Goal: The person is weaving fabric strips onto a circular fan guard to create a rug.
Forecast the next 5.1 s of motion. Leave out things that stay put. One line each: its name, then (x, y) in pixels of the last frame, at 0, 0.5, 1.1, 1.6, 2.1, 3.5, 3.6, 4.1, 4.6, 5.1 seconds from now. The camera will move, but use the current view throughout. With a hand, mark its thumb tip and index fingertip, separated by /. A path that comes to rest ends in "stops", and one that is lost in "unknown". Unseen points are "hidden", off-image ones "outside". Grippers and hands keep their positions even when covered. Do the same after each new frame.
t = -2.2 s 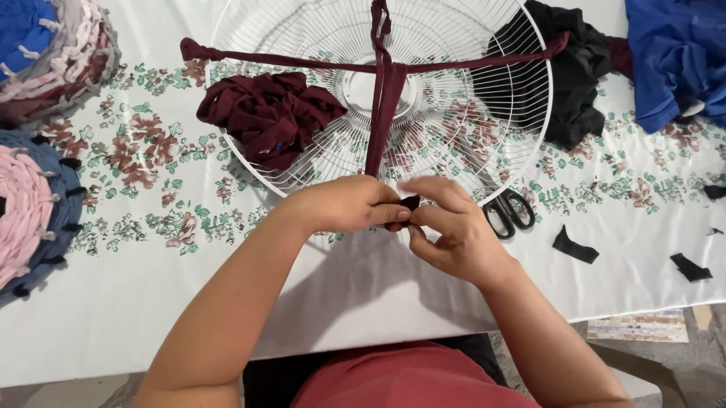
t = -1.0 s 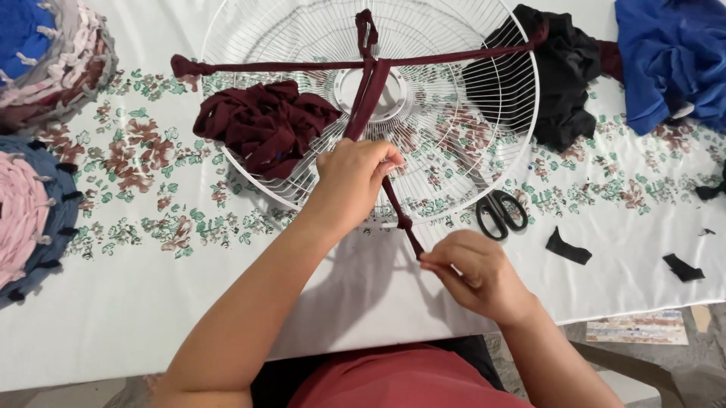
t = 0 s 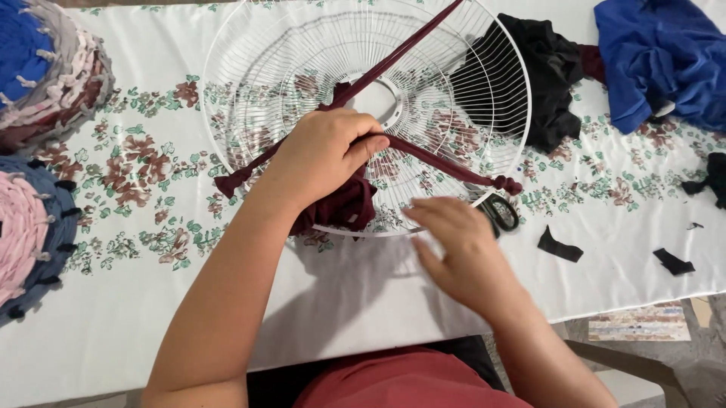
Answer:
white wire fan guard: (366, 104) (370, 88) (362, 87) (359, 105) (343, 105) stops
long maroon fabric strip: (414, 152) (428, 98) (380, 72) (365, 88) (345, 116) (359, 153) (360, 152) (330, 118) (330, 113) (334, 109)
bundle of maroon fabric strips: (338, 197) (410, 170) (449, 141) (468, 103) (428, 51) stops
black-handled scissors: (492, 205) (492, 205) (492, 205) (492, 205) (492, 205) (476, 211) (465, 226) (452, 291) (416, 277) (415, 302)
left hand: (383, 142)/(378, 142) (354, 116)/(352, 116) (302, 96)/(315, 86) (318, 179)/(337, 165) (367, 227)/(381, 215) (381, 283)/(396, 284) (385, 287)/(397, 301) (343, 198)/(340, 172) (362, 199)/(351, 143) (362, 210)/(349, 147)
right hand: (415, 239)/(403, 215) (518, 177)/(495, 157) (428, 206)/(402, 213) (398, 237)/(371, 242) (408, 220)/(383, 197) (478, 228)/(491, 211) (469, 244)/(481, 225) (475, 300)/(467, 273) (438, 303)/(414, 258) (447, 313)/(403, 275)

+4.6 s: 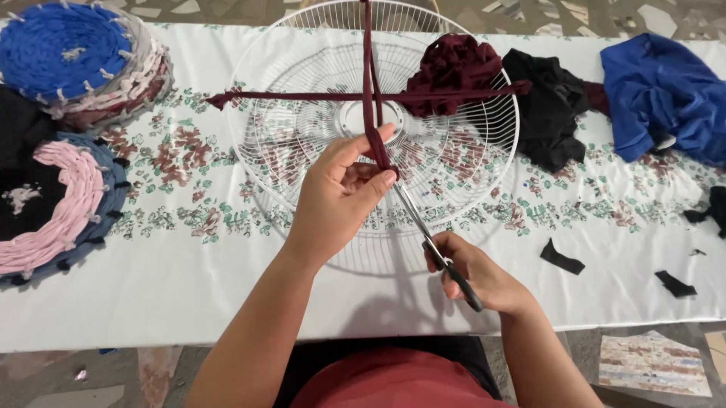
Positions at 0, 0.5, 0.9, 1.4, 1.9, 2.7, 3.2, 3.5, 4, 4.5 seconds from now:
long maroon fabric strip: (372, 102) (375, 100) (381, 100) (385, 101) (371, 99) (387, 137) (361, 132) (357, 128) (362, 117) (363, 118)
black-handled scissors: (432, 247) (428, 245) (431, 236) (428, 230) (467, 246) (446, 214) stops
left hand: (391, 176)/(386, 129) (389, 187)/(383, 133) (405, 193)/(394, 127) (412, 196)/(400, 130) (377, 187)/(367, 129) (399, 270)/(418, 230) (359, 252)/(358, 258) (349, 245)/(353, 239) (378, 215)/(370, 222) (381, 200)/(367, 202)
right hand: (448, 290)/(427, 254) (457, 290)/(416, 264) (460, 278)/(417, 254) (435, 269)/(423, 258) (492, 264)/(490, 244) (420, 237)/(398, 257) (419, 215)/(417, 205) (423, 183)/(422, 178) (439, 32)/(447, 26) (378, 111)/(379, 112)

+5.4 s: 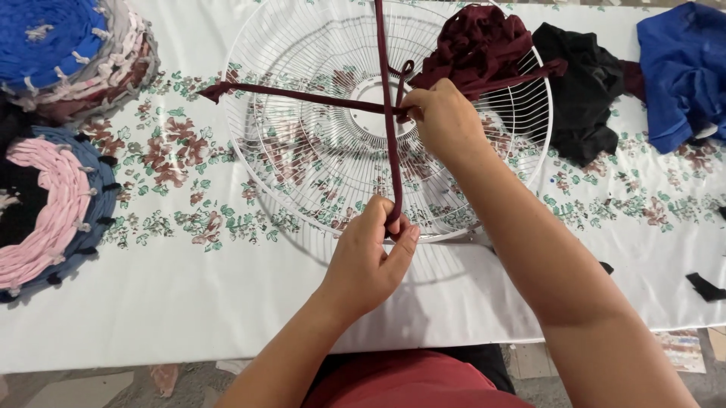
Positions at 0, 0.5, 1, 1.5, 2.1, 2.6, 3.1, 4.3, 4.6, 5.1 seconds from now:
long maroon fabric strip: (389, 116) (390, 116) (388, 121) (385, 123) (384, 127) (390, 127) (389, 127) (393, 129) (399, 129) (400, 124)
left hand: (413, 227)/(394, 236) (417, 229)/(397, 235) (387, 231)/(395, 245) (388, 251)/(380, 255) (391, 253)/(379, 257) (400, 244)/(393, 253) (400, 246)/(390, 249) (407, 246)/(407, 245) (418, 255)/(413, 250) (419, 247)/(412, 248)
right hand: (414, 115)/(407, 108) (415, 129)/(407, 100) (431, 216)/(428, 213) (442, 211)/(439, 187) (429, 239)/(423, 222) (425, 231)/(421, 215) (418, 248)/(406, 242) (424, 261)/(418, 258) (423, 249)/(419, 258) (422, 253)/(422, 255)

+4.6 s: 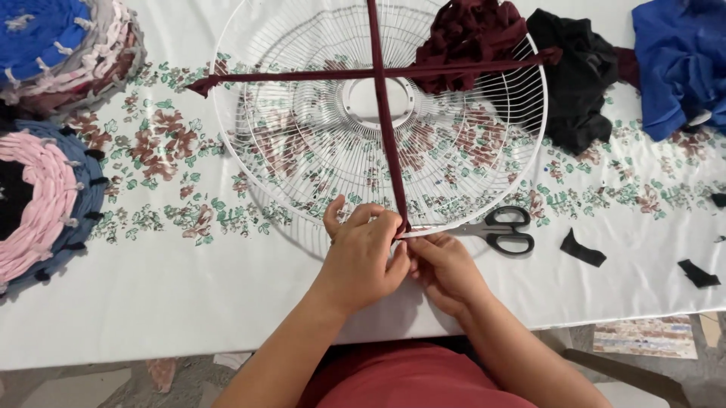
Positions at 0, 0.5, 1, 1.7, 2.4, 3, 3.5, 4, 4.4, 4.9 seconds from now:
left hand: (404, 240)/(398, 234) (404, 232)/(397, 233) (400, 230)/(395, 229) (410, 292)/(400, 294) (397, 242)/(401, 254) (392, 246)/(398, 251) (381, 241)/(383, 250) (379, 252)/(387, 251) (391, 269)/(385, 272) (392, 254)/(385, 249)
right hand: (410, 235)/(407, 244) (410, 239)/(410, 241) (401, 240)/(403, 247) (422, 273)/(422, 267) (418, 261)/(420, 261) (400, 217)/(401, 219) (404, 216)/(403, 211) (401, 247)/(397, 243) (399, 254)/(388, 247) (396, 255)/(393, 252)

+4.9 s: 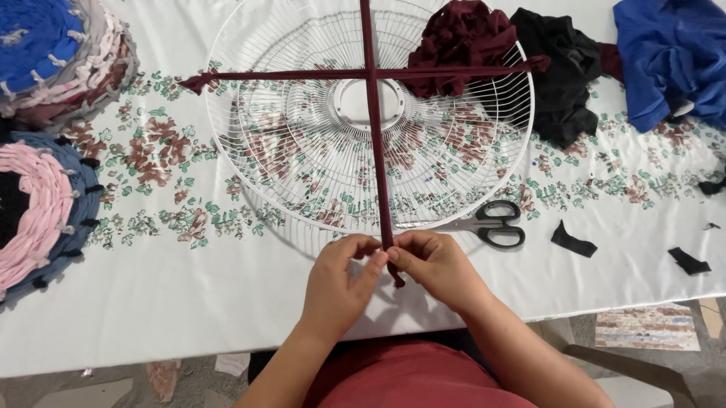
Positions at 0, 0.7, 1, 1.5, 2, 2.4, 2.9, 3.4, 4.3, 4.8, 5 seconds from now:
left hand: (385, 257)/(379, 252) (385, 249)/(386, 248) (386, 245)/(389, 250) (387, 256)/(398, 263) (373, 252)/(393, 252) (387, 247)/(393, 250) (389, 245)/(389, 245) (382, 252)/(365, 251) (376, 252)/(385, 246) (353, 265)/(362, 242) (354, 239)/(354, 232)
right hand: (390, 258)/(387, 255) (412, 219)/(405, 213) (407, 225)/(402, 231) (379, 222)/(391, 230) (402, 217)/(384, 217) (408, 225)/(397, 234) (400, 231)/(391, 234) (400, 235)/(389, 234) (398, 233)/(380, 232) (394, 237)/(389, 231) (383, 225)/(377, 225)

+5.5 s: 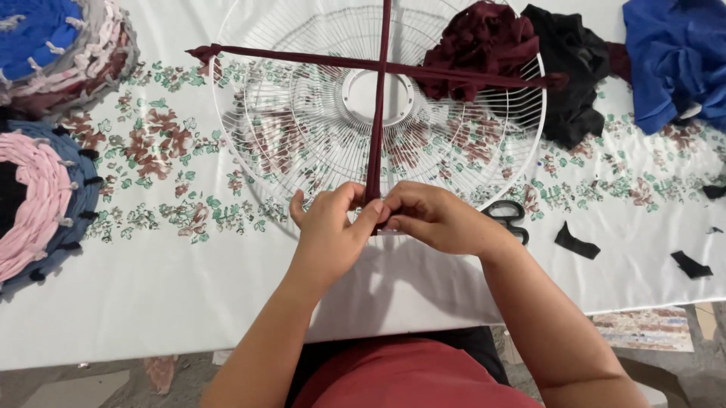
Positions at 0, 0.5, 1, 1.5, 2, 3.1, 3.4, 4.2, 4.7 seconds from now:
bundle of maroon fabric strips: (480, 51) (480, 51) (480, 51) (480, 51) (480, 51) (480, 51) (480, 51) (472, 28) (490, 38)
left hand: (381, 206)/(371, 205) (369, 223)/(369, 218) (372, 219)/(375, 204) (369, 217)/(360, 218) (378, 222)/(370, 231) (394, 184)/(384, 195) (371, 191)/(374, 180) (399, 243)/(397, 235) (356, 219)/(359, 220)
right hand: (391, 226)/(385, 225) (385, 204)/(380, 213) (376, 201)/(353, 162) (389, 225)/(398, 223) (383, 217)/(386, 220) (391, 252)/(402, 253) (439, 234)/(445, 228) (407, 203)/(394, 194) (483, 189)/(482, 177)

